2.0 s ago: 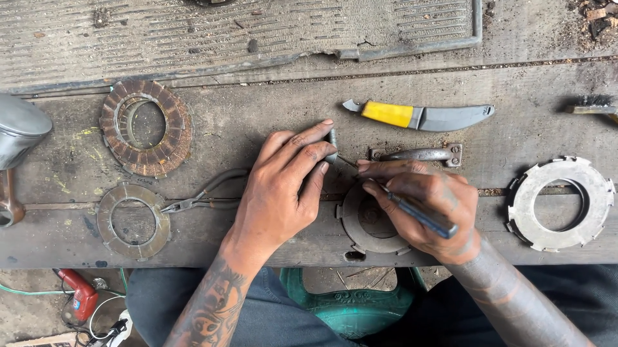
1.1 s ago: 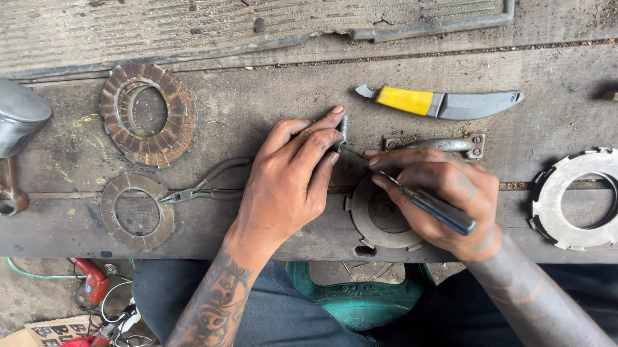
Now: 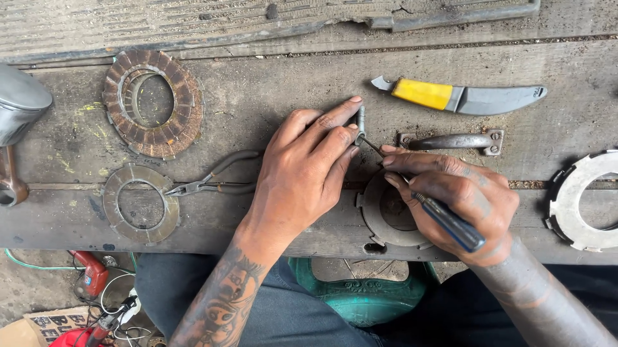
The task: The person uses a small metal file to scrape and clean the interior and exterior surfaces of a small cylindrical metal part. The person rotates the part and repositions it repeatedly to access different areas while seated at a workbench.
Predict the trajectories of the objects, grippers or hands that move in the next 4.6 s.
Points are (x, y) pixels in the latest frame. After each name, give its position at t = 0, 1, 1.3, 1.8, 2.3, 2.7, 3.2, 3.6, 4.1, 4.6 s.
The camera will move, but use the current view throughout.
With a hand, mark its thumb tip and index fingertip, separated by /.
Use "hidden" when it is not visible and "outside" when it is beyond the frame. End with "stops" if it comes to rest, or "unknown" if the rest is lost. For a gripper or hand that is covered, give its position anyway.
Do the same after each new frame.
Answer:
small cylindrical metal part: (360, 129) (363, 130) (362, 130) (362, 133) (365, 131) (363, 132) (368, 132) stops
small metal file with dark handle: (423, 199) (419, 201) (421, 202) (428, 200) (436, 191) (427, 196) (427, 199) (434, 193) (443, 192) (433, 196)
left hand: (355, 144)/(353, 137) (359, 143)/(353, 138) (359, 145)/(353, 139) (357, 147)/(354, 143) (351, 146)/(373, 125) (350, 147)/(370, 121) (352, 148)/(371, 126) stops
right hand: (386, 181)/(414, 189) (390, 185)/(409, 192) (389, 180)/(415, 194) (390, 182)/(421, 191) (395, 179)/(433, 184) (391, 180)/(424, 187) (390, 183)/(423, 193) (396, 179)/(431, 182) (404, 175)/(444, 181) (397, 179)/(428, 186)

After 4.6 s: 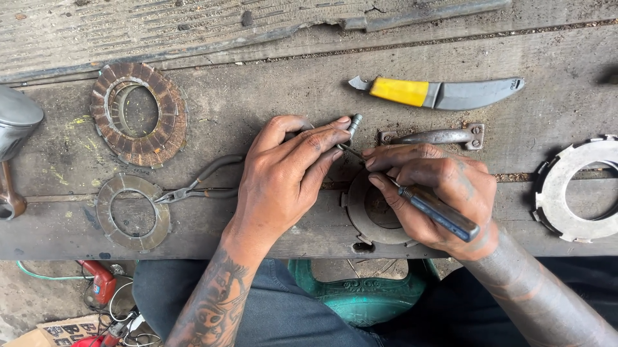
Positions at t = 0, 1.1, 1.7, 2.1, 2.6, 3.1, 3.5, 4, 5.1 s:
small metal file with dark handle: (408, 194) (402, 198) (403, 198) (403, 197) (404, 197) (404, 197) (404, 197) (415, 190) (423, 190)
left hand: (338, 149)/(348, 130) (336, 148)/(348, 131) (336, 146)/(348, 131) (337, 147)/(348, 130) (336, 147)/(347, 130) (336, 147)/(347, 130) (338, 147)/(347, 130) (342, 151)/(349, 139) (340, 152)/(345, 153)
right hand: (372, 178)/(401, 184) (369, 182)/(396, 192) (369, 183)/(398, 190) (370, 182)/(399, 189) (370, 181)/(399, 189) (370, 181)/(398, 188) (369, 181)/(400, 189) (377, 177)/(413, 177) (385, 176)/(424, 177)

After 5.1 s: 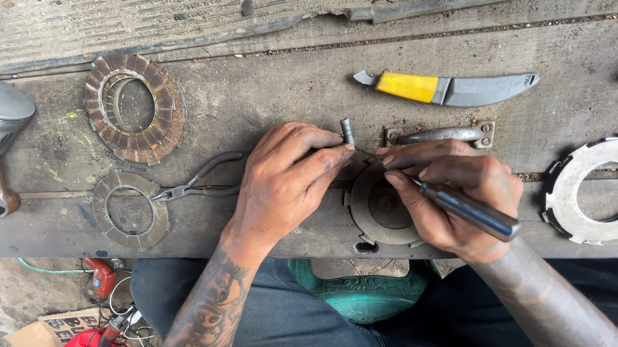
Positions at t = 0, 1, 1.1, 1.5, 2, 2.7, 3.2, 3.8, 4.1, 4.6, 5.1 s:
small cylindrical metal part: (349, 140) (344, 134) (345, 133) (346, 134) (346, 135) (346, 136) (348, 136) (347, 140) (333, 141) (299, 153) hidden
small metal file with dark handle: (432, 192) (441, 194) (437, 192) (417, 201) (409, 205) (413, 204) (410, 209) (436, 201) (464, 186) (465, 183) (465, 181)
left hand: (345, 151)/(350, 151) (347, 151)/(350, 138) (347, 151)/(349, 136) (346, 151)/(344, 144) (345, 149)/(342, 145) (345, 149)/(343, 143) (347, 148)/(344, 142) (348, 151)/(350, 131) (333, 146)/(339, 123) (306, 159)/(292, 137) (338, 132)/(332, 125)
right hand: (392, 177)/(433, 178) (400, 175)/(440, 179) (396, 176)/(438, 178) (378, 181)/(412, 190) (377, 185)/(399, 193) (377, 182)/(405, 191) (374, 188)/(399, 197) (393, 177)/(414, 201) (422, 166)/(475, 171) stops

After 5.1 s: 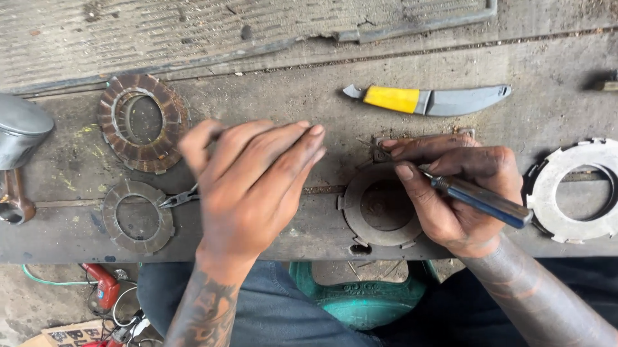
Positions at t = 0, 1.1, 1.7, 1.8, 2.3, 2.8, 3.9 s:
small cylindrical metal part: hidden (315, 168) (319, 175) (322, 175) (319, 175) (318, 178) (318, 182)
small metal file with dark handle: (442, 182) (434, 210) (413, 219) (413, 219) (407, 227) (402, 237) (397, 246)
left hand: (327, 141)/(321, 134) (307, 172)/(314, 156) (310, 177)/(320, 167) (309, 176)/(319, 168) (314, 178)/(322, 168) (313, 177)/(320, 165) (313, 177)/(320, 172)
right hand: (407, 167)/(447, 171) (400, 205)/(438, 209) (370, 208)/(412, 228) (372, 210)/(413, 224) (369, 213)/(396, 228) (361, 219)/(408, 233) (364, 224)/(399, 237)

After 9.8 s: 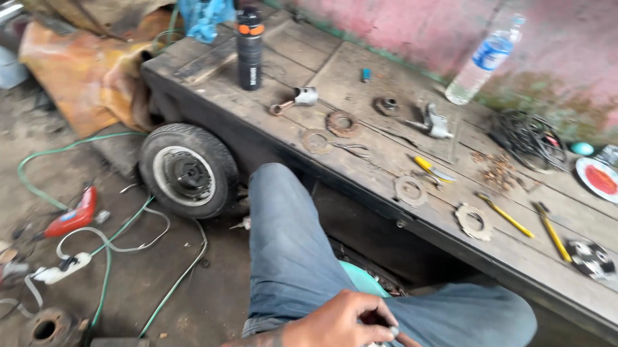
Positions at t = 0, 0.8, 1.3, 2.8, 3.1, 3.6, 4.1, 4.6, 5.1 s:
small cylindrical metal part: (388, 336) (408, 331) (412, 346) hidden (396, 341) (399, 344) outside outside (385, 342)
left hand: (392, 331)/(392, 328) (400, 331)/(407, 319) outside/(410, 337) (389, 344)/(400, 340) (390, 343)/(395, 333) outside/(400, 337) outside/(400, 341) outside/(394, 339) outside/(390, 336)
right hand: (472, 325)/(462, 346) outside outside outside outside outside outside outside outside

